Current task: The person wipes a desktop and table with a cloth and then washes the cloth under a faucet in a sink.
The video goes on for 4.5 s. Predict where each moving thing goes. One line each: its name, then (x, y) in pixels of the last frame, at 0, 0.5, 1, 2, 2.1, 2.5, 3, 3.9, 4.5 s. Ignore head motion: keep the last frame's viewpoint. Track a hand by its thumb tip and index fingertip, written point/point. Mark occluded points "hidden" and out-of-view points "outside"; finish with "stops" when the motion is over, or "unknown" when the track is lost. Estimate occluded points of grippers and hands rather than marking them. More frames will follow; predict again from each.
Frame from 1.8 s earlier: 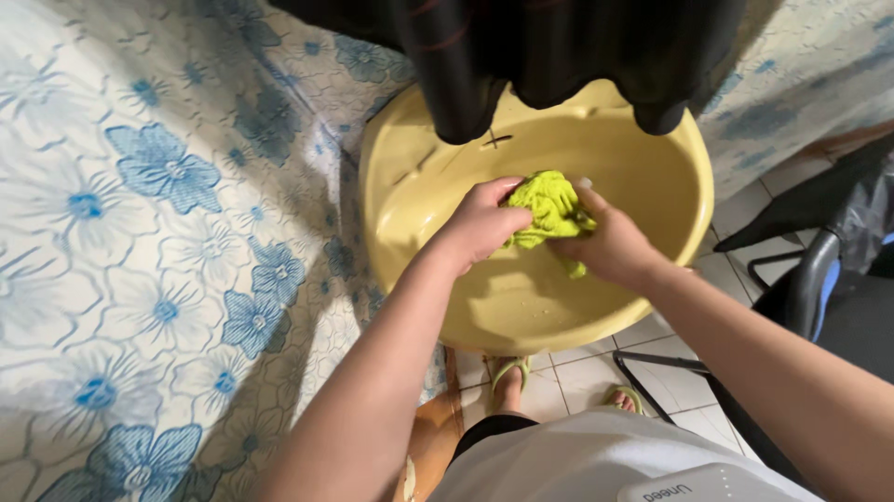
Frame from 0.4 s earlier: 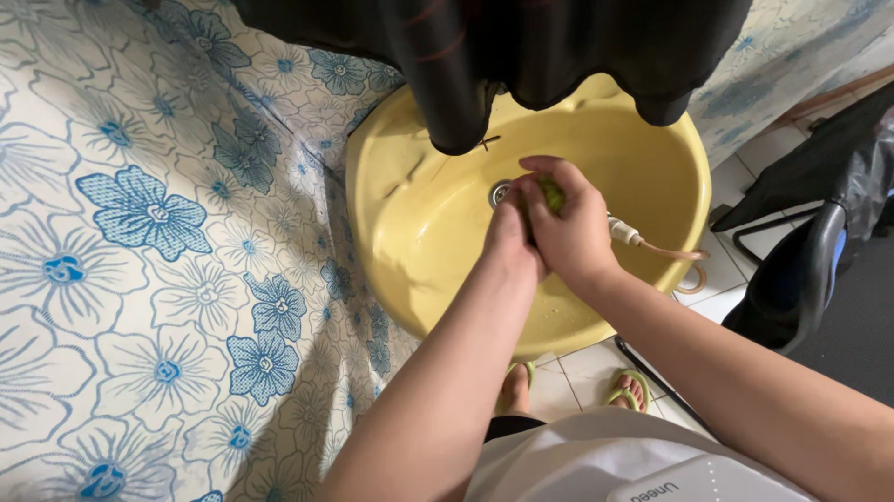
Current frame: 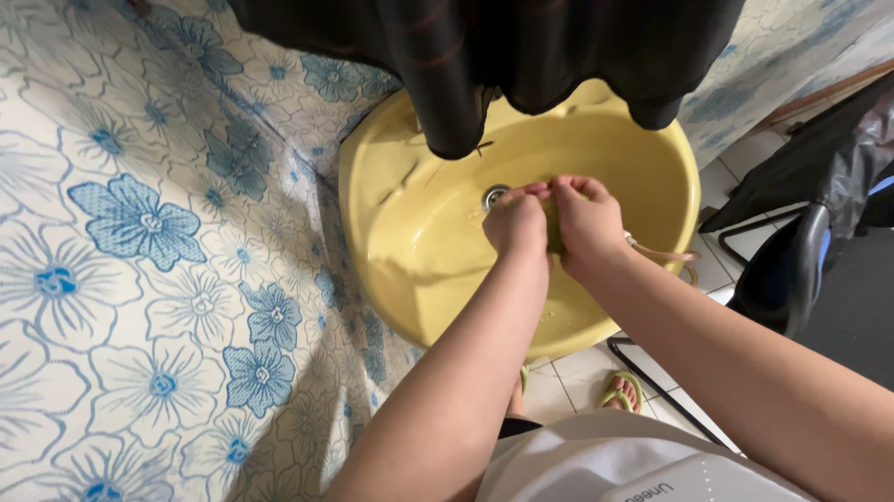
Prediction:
lime green cloth: (552, 223) (582, 197) (591, 236) (568, 172) (586, 179) (579, 214) (539, 237) (574, 222) (549, 247)
left hand: (533, 194)/(542, 186) (586, 192)/(603, 193) (579, 211)/(594, 218) (583, 158)/(590, 151) (599, 163)/(611, 162) (601, 268)/(601, 267) (548, 285)/(543, 269) (580, 281)/(598, 279) (549, 211)/(538, 218)
right hand: (560, 178)/(559, 181) (580, 184)/(568, 184) (569, 205)/(551, 208) (589, 164)/(563, 165) (577, 176)/(560, 180) (553, 219)/(522, 211) (489, 195)/(485, 207) (565, 196)/(551, 202) (560, 258)/(572, 244)

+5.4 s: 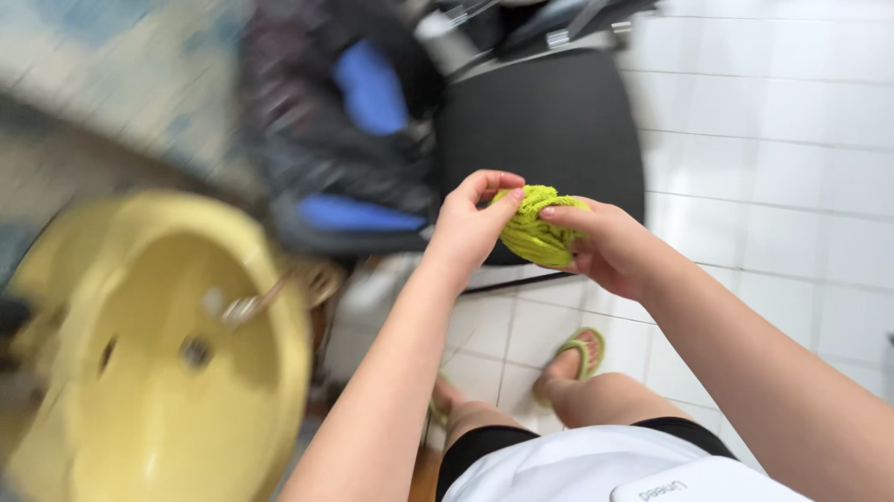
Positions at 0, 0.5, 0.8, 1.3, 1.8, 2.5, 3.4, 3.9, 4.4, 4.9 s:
lime green cloth: (539, 226) outside outside outside outside outside outside outside outside outside
left hand: (521, 192)/(521, 185) outside outside outside outside outside outside outside outside unknown
right hand: (549, 209)/(536, 208) outside outside outside outside outside outside outside outside outside

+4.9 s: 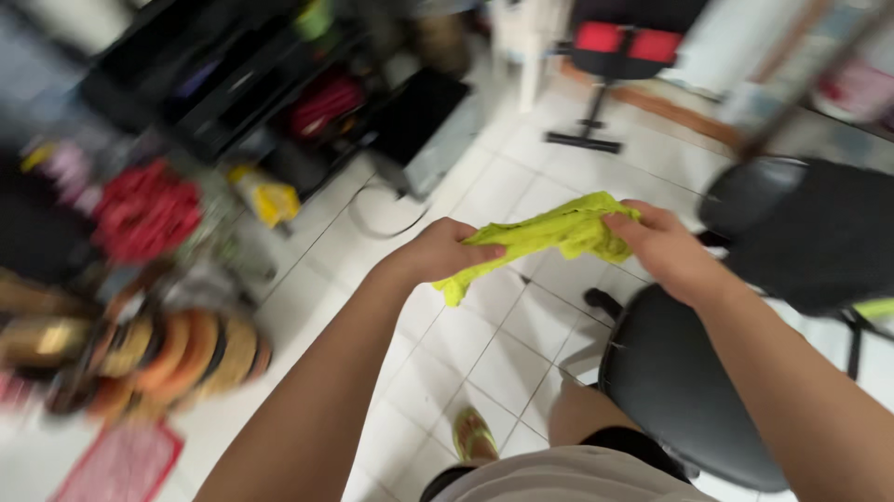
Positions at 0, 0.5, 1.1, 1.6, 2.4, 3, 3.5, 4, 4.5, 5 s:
lime green cloth: (542, 237) (657, 156) (737, 51) outside outside outside outside outside outside outside
left hand: (506, 259)/(494, 259) (635, 96)/(644, 107) (710, 34)/(718, 39) outside outside outside outside outside outside outside
right hand: (613, 217)/(605, 218) (723, 135)/(713, 134) (831, 6)/(749, 34) outside/(821, 7) outside outside outside outside outside outside

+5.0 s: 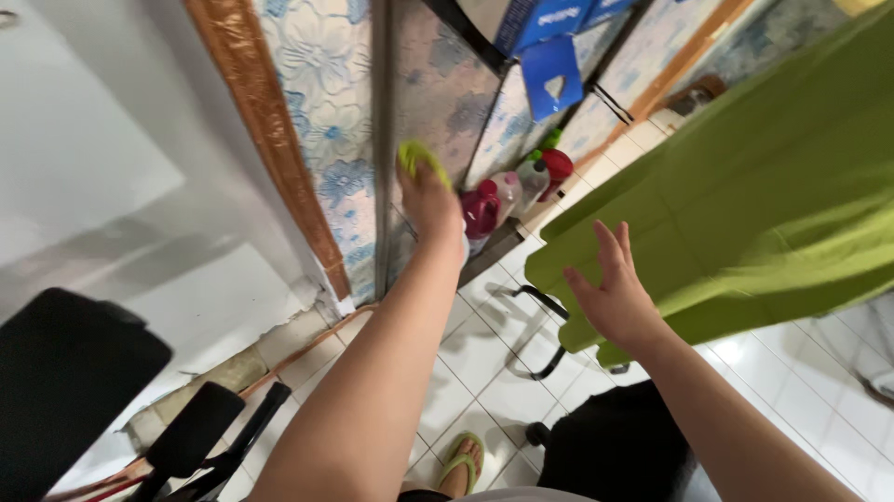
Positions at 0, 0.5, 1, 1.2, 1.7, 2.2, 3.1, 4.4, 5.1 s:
lime green cloth: (423, 167) (421, 129) (438, 151) (453, 78) (405, 51) (425, 212) (402, 119) (524, 451) outside
black towel: (617, 446) (617, 446) (617, 446) (617, 446) (617, 446) (617, 446) (617, 446) (631, 461) outside
left hand: (421, 158)/(405, 147) (414, 113)/(401, 96) (433, 137)/(411, 107) (439, 87)/(419, 41) (388, 52)/(382, 29) (407, 175)/(404, 173) (396, 115)/(382, 95) (535, 418)/(522, 433) outside/(605, 446)
right hand: (567, 270)/(599, 220) (548, 243)/(584, 190) (546, 271)/(603, 161) (549, 285)/(593, 175) (593, 326)/(646, 253) (606, 410)/(645, 352) (618, 452)/(654, 397) outside outside

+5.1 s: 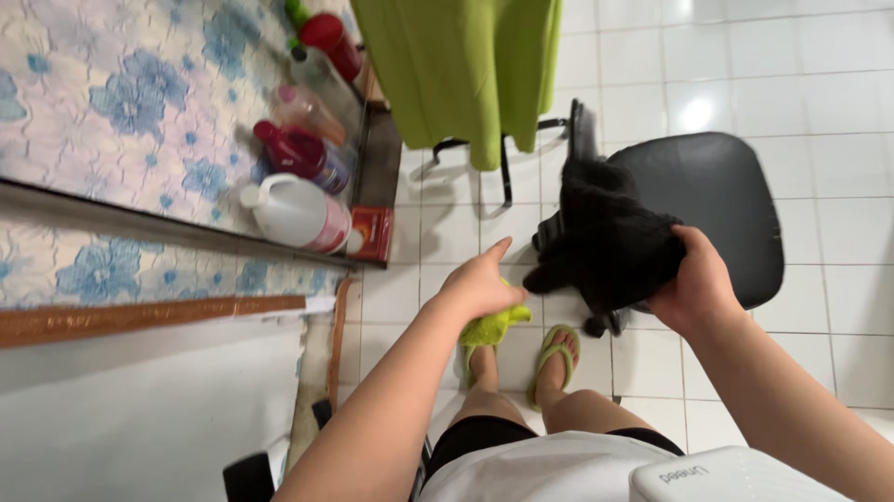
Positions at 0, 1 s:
lime green cloth: (492, 321) (478, 271)
black towel: (609, 240) (664, 266)
left hand: (523, 298)/(506, 234) (520, 239)/(534, 192)
right hand: (677, 231)/(649, 224) (781, 258)/(749, 252)

